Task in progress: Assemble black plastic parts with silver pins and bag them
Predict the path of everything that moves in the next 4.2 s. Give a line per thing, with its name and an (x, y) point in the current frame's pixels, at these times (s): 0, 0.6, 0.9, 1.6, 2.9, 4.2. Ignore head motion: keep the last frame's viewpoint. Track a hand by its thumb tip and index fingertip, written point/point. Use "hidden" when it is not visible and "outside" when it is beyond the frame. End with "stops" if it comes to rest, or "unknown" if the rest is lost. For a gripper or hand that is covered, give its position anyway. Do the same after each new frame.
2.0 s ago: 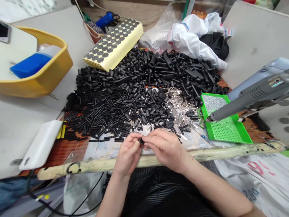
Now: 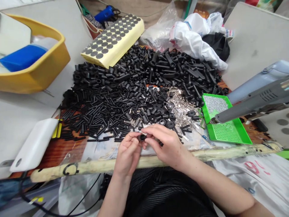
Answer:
right hand: (150, 137)/(140, 134) (147, 136)/(145, 141) (148, 136)/(147, 142) (148, 136)/(143, 137) (148, 135)/(150, 141) (147, 135)/(148, 140)

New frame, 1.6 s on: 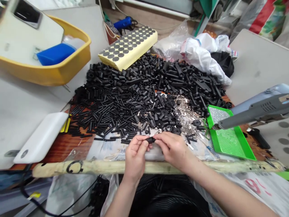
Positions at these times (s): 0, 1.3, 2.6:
right hand: (158, 140)/(152, 141) (157, 139)/(158, 146) (157, 140)/(156, 145)

